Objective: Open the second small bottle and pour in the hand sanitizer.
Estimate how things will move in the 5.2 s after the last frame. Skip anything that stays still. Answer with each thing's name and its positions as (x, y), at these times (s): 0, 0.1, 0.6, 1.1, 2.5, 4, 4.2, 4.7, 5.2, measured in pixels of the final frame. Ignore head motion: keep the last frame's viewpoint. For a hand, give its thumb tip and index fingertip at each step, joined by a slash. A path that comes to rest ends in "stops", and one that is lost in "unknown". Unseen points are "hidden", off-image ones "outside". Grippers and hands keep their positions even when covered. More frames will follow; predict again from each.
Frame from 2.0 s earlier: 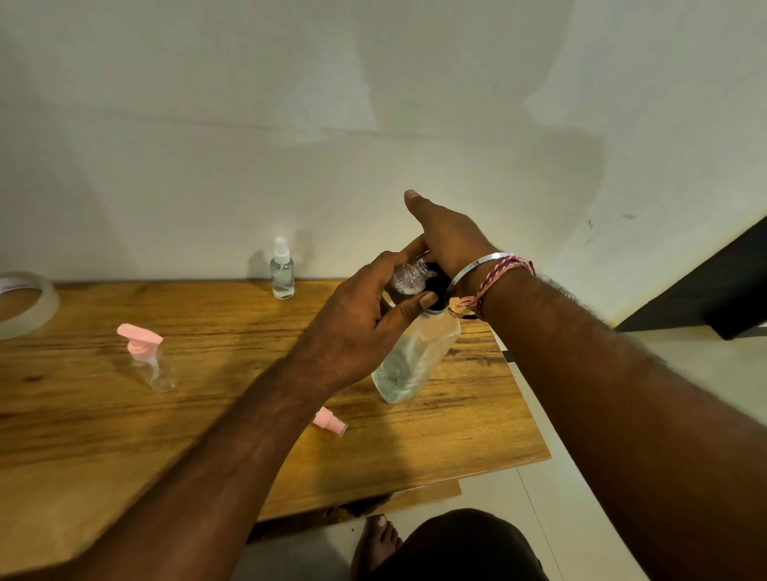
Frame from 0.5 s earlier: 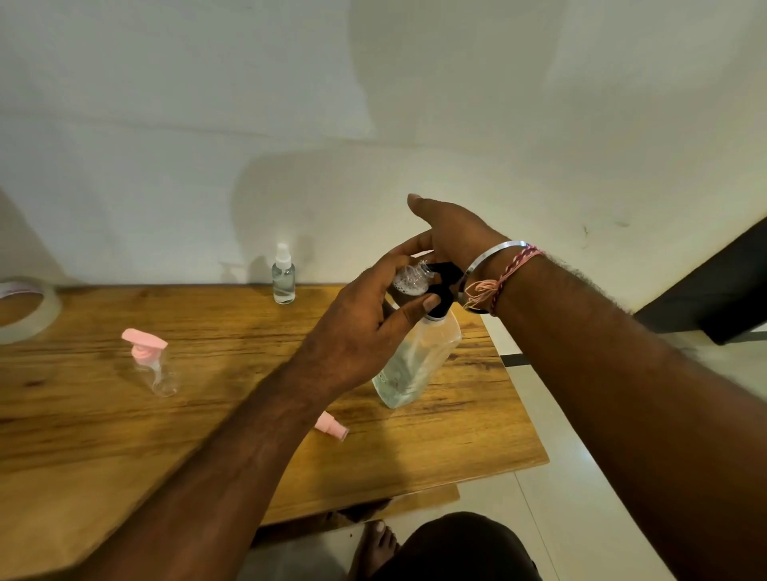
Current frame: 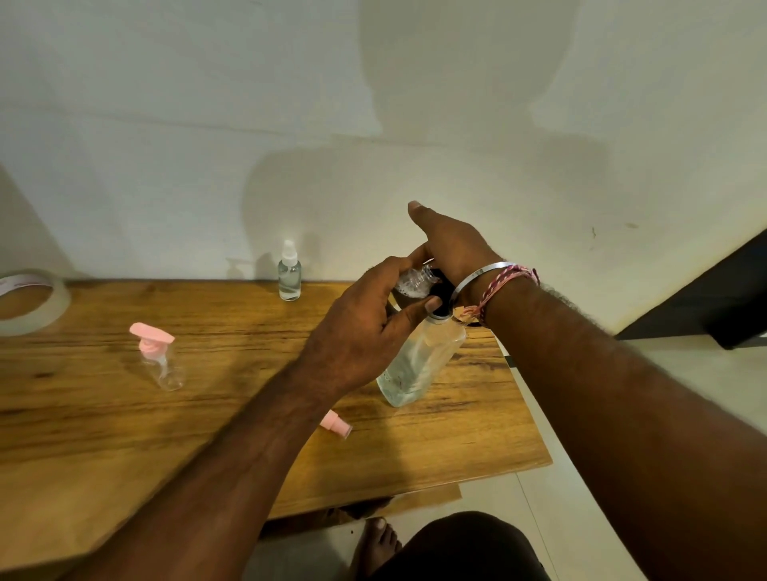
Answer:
left hand: (435, 295)/(423, 267) (433, 297)/(422, 269) (440, 291)/(430, 247) (433, 297)/(425, 271) (438, 296)/(426, 259) (439, 292)/(427, 250) (436, 294)/(424, 259) (436, 297)/(424, 255) (435, 296)/(425, 263)
right hand: (410, 202)/(403, 255) (411, 201)/(402, 259) (418, 201)/(407, 246) (410, 213)/(403, 246) (419, 216)/(406, 246) (404, 233)/(399, 258) stops

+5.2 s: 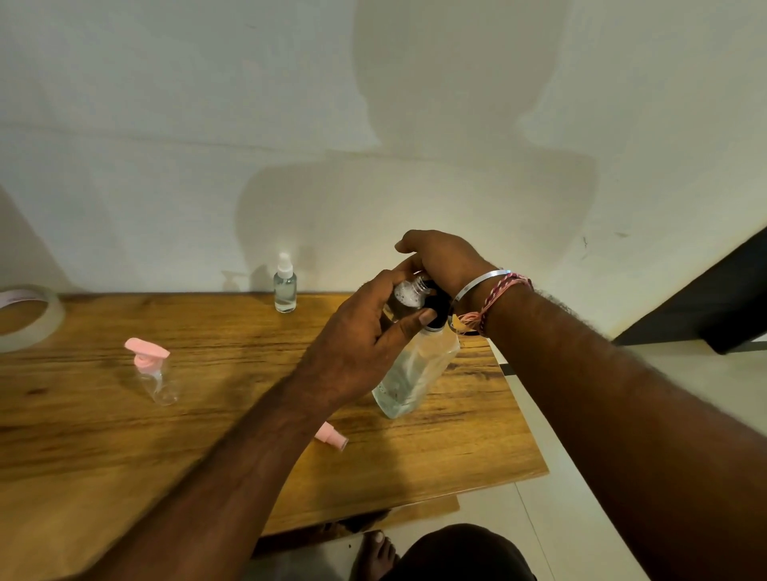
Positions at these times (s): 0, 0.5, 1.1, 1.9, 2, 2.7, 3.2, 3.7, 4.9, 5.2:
small clear spray bottle: (404, 300) (403, 300) (404, 298) (406, 300) (406, 301) (400, 298) (370, 340) (289, 419) (254, 363) (261, 365)
pink spray cap: (332, 436) (332, 436) (332, 436) (332, 436) (332, 436) (332, 436) (332, 436) (332, 436) (303, 344) (324, 315)
left hand: (429, 308)/(419, 275) (427, 308)/(416, 269) (429, 306)/(419, 269) (429, 305)/(419, 267) (431, 307)/(423, 275) (425, 306)/(414, 279) (398, 343)/(389, 319) (319, 413)/(311, 394) (275, 355)/(268, 337) (284, 360)/(279, 342)
right hand: (401, 244)/(396, 266) (402, 242)/(393, 263) (407, 242)/(400, 259) (406, 242)/(398, 256) (408, 246)/(400, 263) (420, 237)/(404, 253) (474, 341)/(463, 347) (341, 439)/(344, 443) (290, 358)/(293, 329) (309, 331)/(313, 304)

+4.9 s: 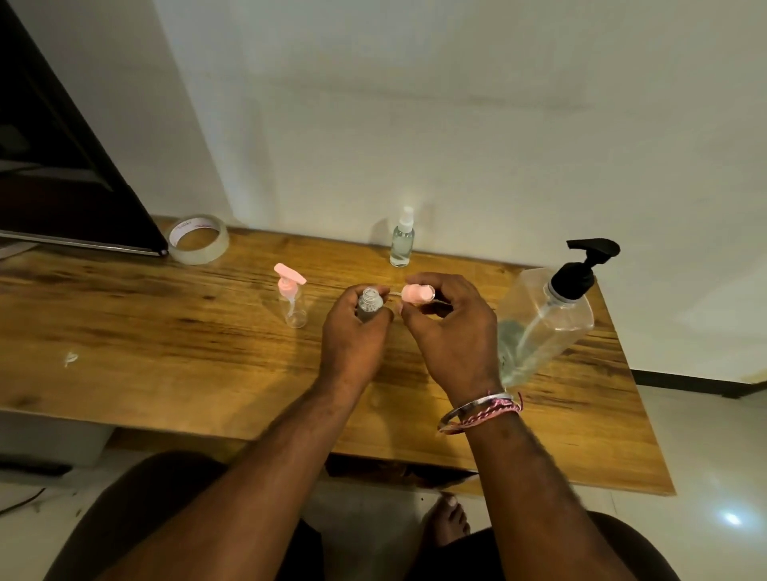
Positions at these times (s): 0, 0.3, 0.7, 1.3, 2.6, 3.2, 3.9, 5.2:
small clear spray bottle: (369, 305) (375, 308) (379, 310) (393, 311) (396, 314) stops
pink spray cap: (417, 294) (444, 267) (432, 272) (416, 286) (410, 289) (408, 283) (408, 281) (416, 282)
left hand: (388, 301)/(384, 284) (395, 308)/(393, 290) (400, 309)/(396, 292) (416, 308)/(414, 287) (420, 305)/(422, 290) (418, 303)/(426, 288) (417, 299)/(424, 284) (424, 297)/(430, 287)
right hand: (404, 304)/(411, 277) (428, 280)/(435, 254) (413, 291)/(417, 261) (401, 300)/(407, 274) (395, 297)/(410, 281) (397, 293)/(409, 277) (393, 293)/(418, 259) (400, 289)/(405, 272)

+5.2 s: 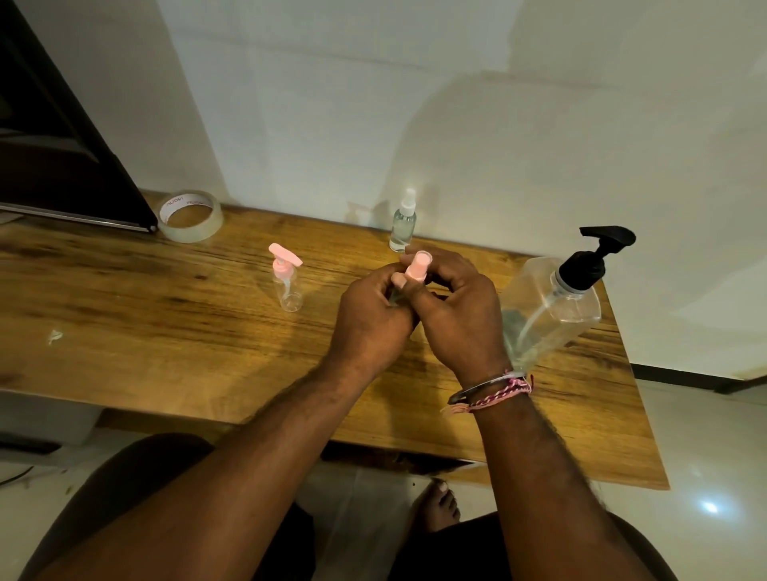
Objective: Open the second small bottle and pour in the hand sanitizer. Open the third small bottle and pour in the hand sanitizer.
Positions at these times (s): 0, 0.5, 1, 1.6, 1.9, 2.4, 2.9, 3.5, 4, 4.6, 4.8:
small clear spray bottle: (399, 295) (387, 304) (386, 317) (385, 333) (397, 333) (360, 317) (337, 300) (345, 221) (345, 229) stops
pink spray cap: (418, 267) (401, 273) (410, 273) (400, 273) (410, 281) (375, 288) (343, 267) (345, 199) stops
small clear pump bottle: (288, 292) (288, 292) (288, 292) (288, 292) (288, 292) (288, 292) (286, 282) (307, 230) (296, 241) (354, 323) (377, 300)
pink pump cap with tube: (284, 261) (284, 261) (284, 261) (284, 261) (284, 261) (284, 261) (284, 261) (304, 205) (289, 213) (377, 306) (402, 286)
left hand: (426, 283)/(433, 273) (423, 330)/(424, 319) (416, 327)/(415, 326) (431, 341)/(415, 346) (424, 332)/(424, 333) (372, 311)/(368, 298) (305, 279)/(249, 260) (318, 215)/(306, 209) (315, 227)/(299, 227) (369, 324)/(354, 330) (391, 307)/(374, 306)
right hand: (402, 275)/(407, 256) (390, 292)/(383, 277) (393, 284)/(378, 289) (396, 282)/(370, 297) (399, 289)/(384, 297) (351, 296)/(353, 283) (322, 266)/(335, 262) (332, 195)/(340, 201) (325, 223)/(355, 211) (369, 300)/(371, 305) (386, 264)/(384, 295)

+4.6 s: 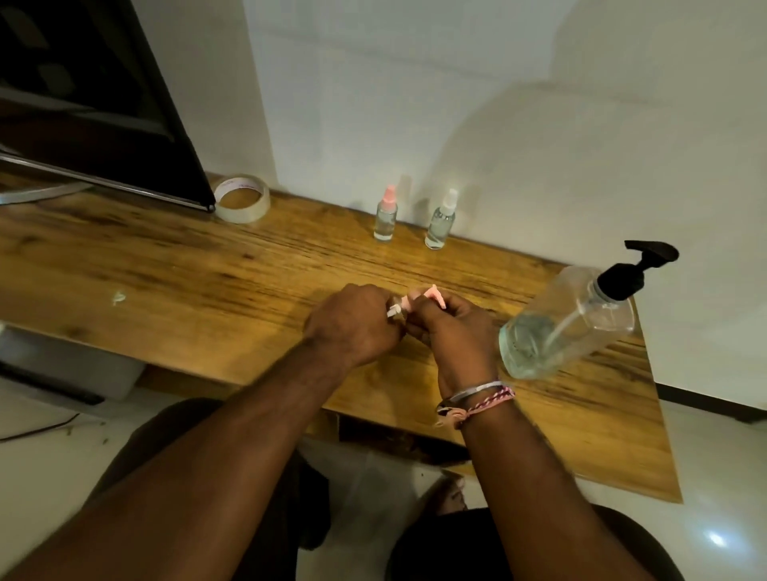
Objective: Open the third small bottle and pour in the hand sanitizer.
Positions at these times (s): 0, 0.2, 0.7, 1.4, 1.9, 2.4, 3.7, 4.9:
small clear pump bottle: (391, 313) (413, 292) (415, 294) (420, 283) (414, 281) (420, 281) (391, 265) (395, 253)
pink pump cap with tube: (418, 298) (443, 281) (445, 279) (443, 250) (435, 251) (449, 254) (451, 279) hidden
left hand: (405, 315)/(390, 319) (426, 301)/(410, 298) (432, 311)/(422, 313) (435, 293)/(433, 308) (441, 281)/(431, 292) (446, 285)/(434, 291) (408, 270)/(390, 257) (407, 260)/(391, 250)
right hand: (409, 292)/(409, 297) (427, 259)/(422, 289) (430, 254)/(426, 285) (432, 248)/(414, 258) (434, 259)/(425, 259) (427, 262)/(445, 255) (438, 276)/(452, 270) (394, 318)/(397, 307)

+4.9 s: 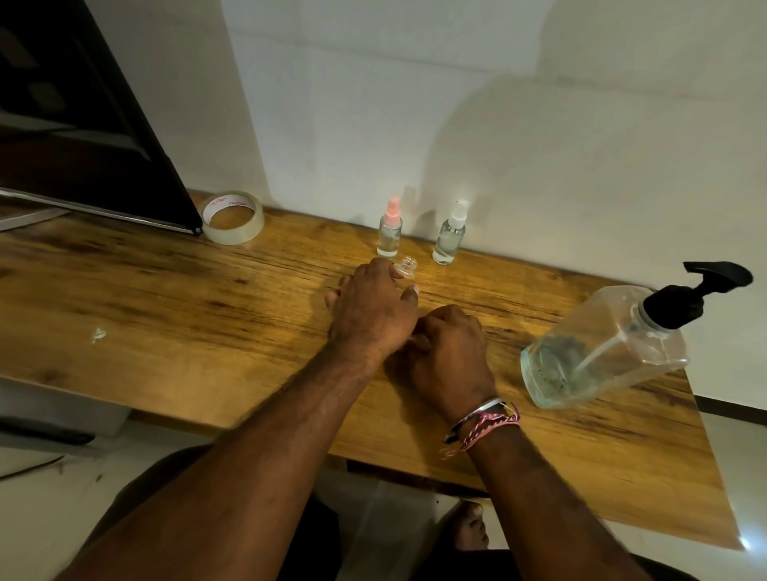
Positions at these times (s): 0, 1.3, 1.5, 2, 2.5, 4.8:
small clear pump bottle: (401, 273) (590, 293) (625, 275) (655, 273) (663, 277) (643, 277)
left hand: (415, 280)/(396, 269) (633, 305)/(618, 294) (638, 299)/(637, 274) (664, 299)/(660, 269) (689, 290)/(675, 263) (665, 303)/(653, 288)
right hand: (403, 344)/(405, 331) (684, 196)/(637, 189) outside/(718, 212) (669, 226)/(640, 254) (688, 194)/(644, 258) (665, 194)/(632, 235)

